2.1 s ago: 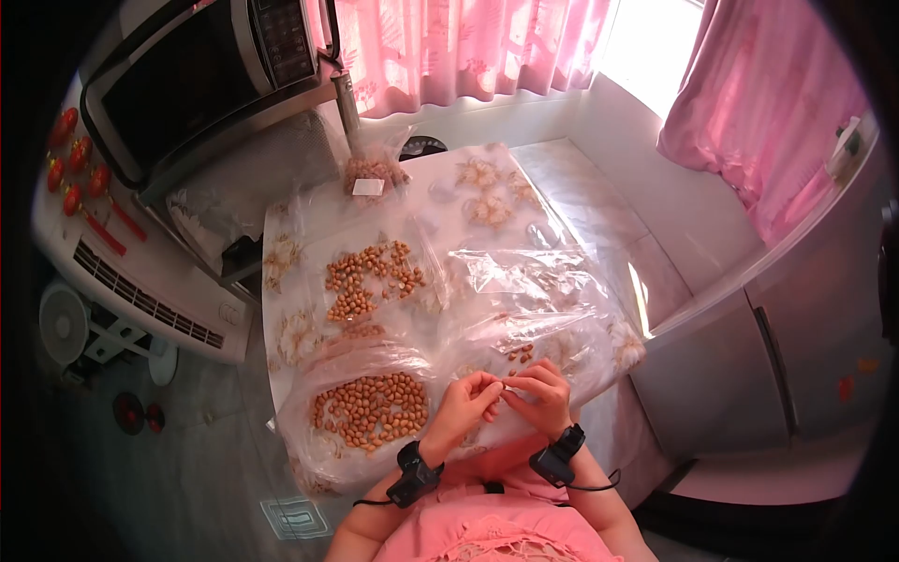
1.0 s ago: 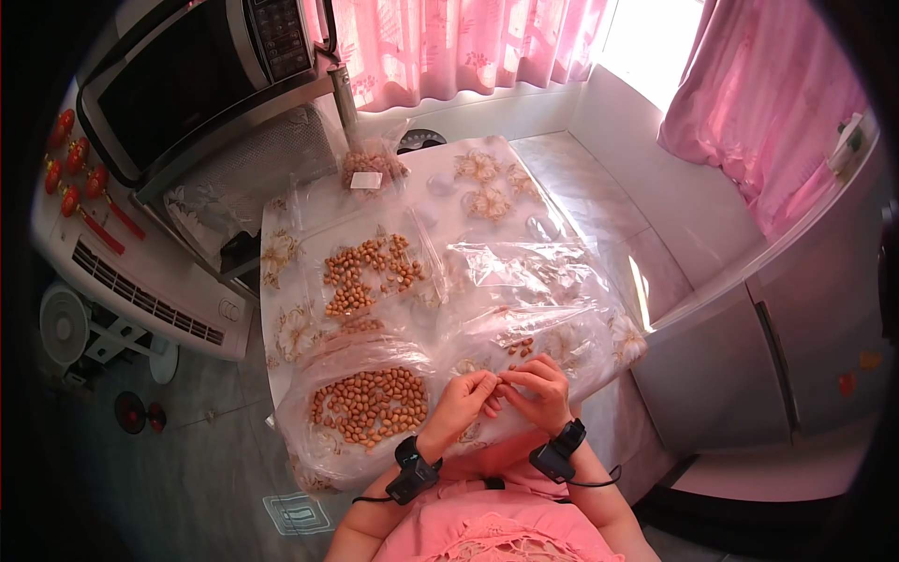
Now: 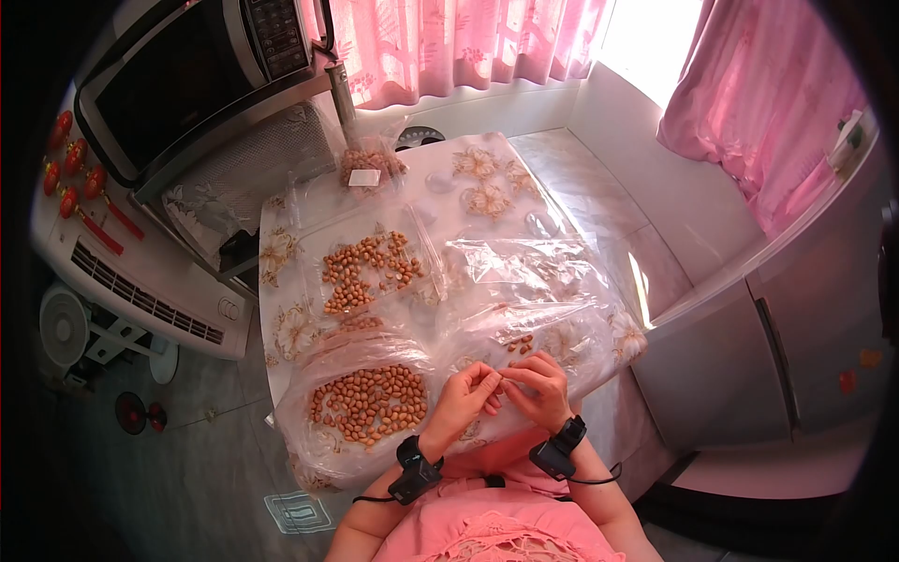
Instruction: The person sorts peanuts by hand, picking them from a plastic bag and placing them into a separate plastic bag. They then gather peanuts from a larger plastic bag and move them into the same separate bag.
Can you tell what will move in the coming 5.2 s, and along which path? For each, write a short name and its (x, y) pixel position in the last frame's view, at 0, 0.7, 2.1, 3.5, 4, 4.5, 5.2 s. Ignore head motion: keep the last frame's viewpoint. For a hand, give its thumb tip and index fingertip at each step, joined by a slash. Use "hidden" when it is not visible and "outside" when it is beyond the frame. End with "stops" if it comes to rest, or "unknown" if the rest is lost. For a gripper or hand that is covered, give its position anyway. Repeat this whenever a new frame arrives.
left hand: (496, 375)/(500, 380) (465, 380)/(479, 390) (500, 377)/(504, 372) (499, 374)/(502, 379) (496, 373)/(503, 374) (497, 373)/(502, 378) (498, 372)/(503, 382)
right hand: (507, 381)/(505, 370) (528, 364)/(530, 350) (513, 379)/(515, 370) (509, 384)/(510, 373) stops

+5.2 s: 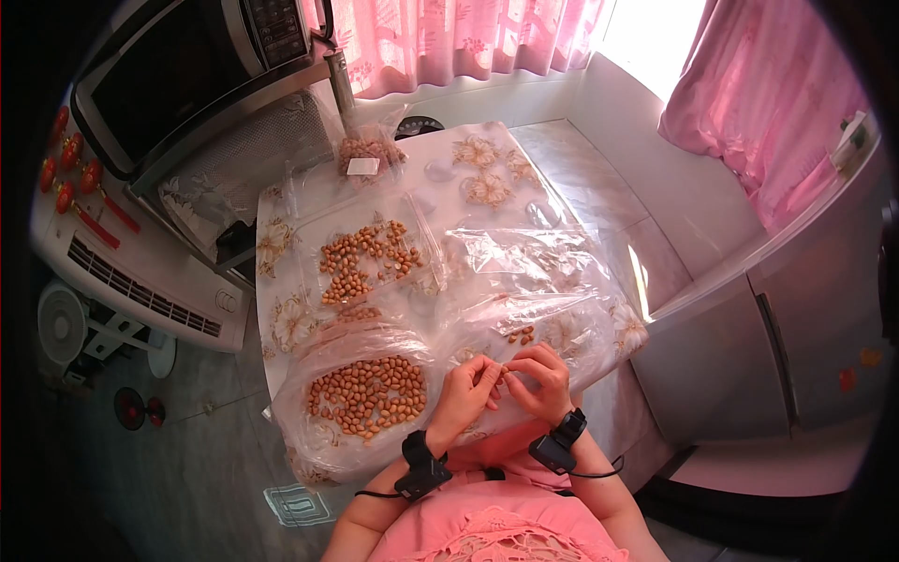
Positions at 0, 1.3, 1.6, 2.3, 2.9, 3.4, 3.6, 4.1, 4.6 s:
left hand: (498, 364)/(503, 374) (491, 374)/(497, 372) (432, 396)/(442, 404) (406, 392)/(421, 412) (487, 359)/(493, 364) (499, 362)/(503, 362) stops
right hand: (508, 375)/(511, 368) (518, 356)/(521, 339) (517, 356)/(519, 338) (519, 354)/(518, 338) (517, 357)/(519, 345) (517, 358)/(522, 351) (514, 364)/(517, 355) (509, 368)/(511, 359) (511, 371)/(510, 359)

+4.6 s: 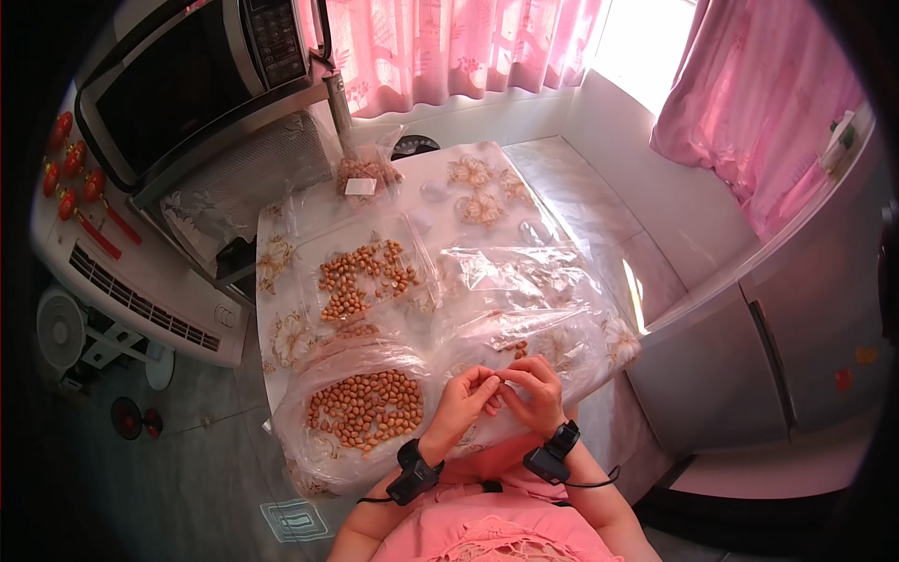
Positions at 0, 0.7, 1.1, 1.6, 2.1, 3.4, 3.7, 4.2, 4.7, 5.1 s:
right hand: (504, 385)/(503, 373) (504, 384)/(504, 374) (504, 386)/(502, 373) (502, 386)/(502, 373) (501, 386)/(502, 375) (517, 373)/(516, 361) (506, 383)/(505, 373) (525, 368)/(525, 352) (521, 369)/(521, 356) (517, 372)/(518, 363)

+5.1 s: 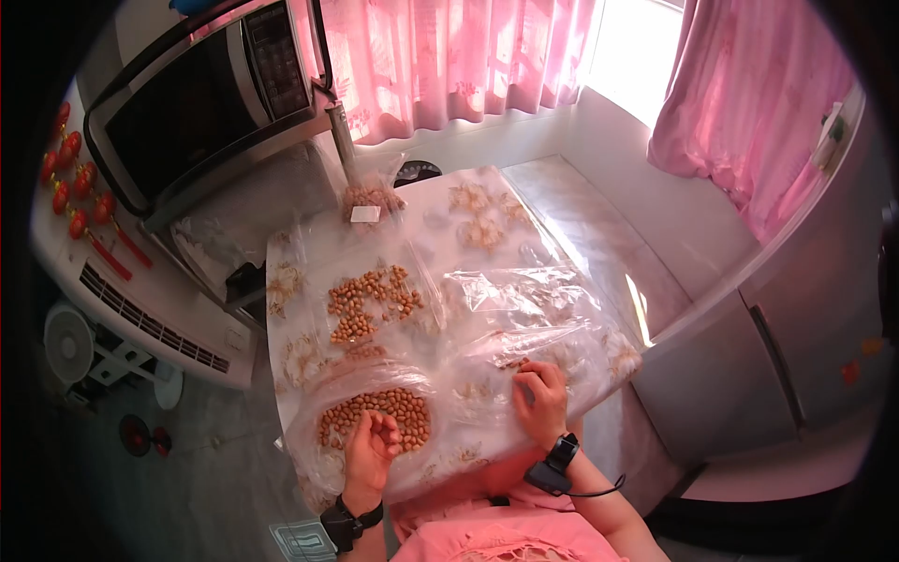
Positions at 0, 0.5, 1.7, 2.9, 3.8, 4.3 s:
left hand: (360, 412)/(374, 422) (385, 418)/(405, 419) (501, 398)/(503, 389) (501, 396)/(499, 397) stops
right hand: (520, 388)/(519, 379) (519, 387)/(518, 377) (514, 392)/(510, 386) (510, 399)/(506, 389) stops

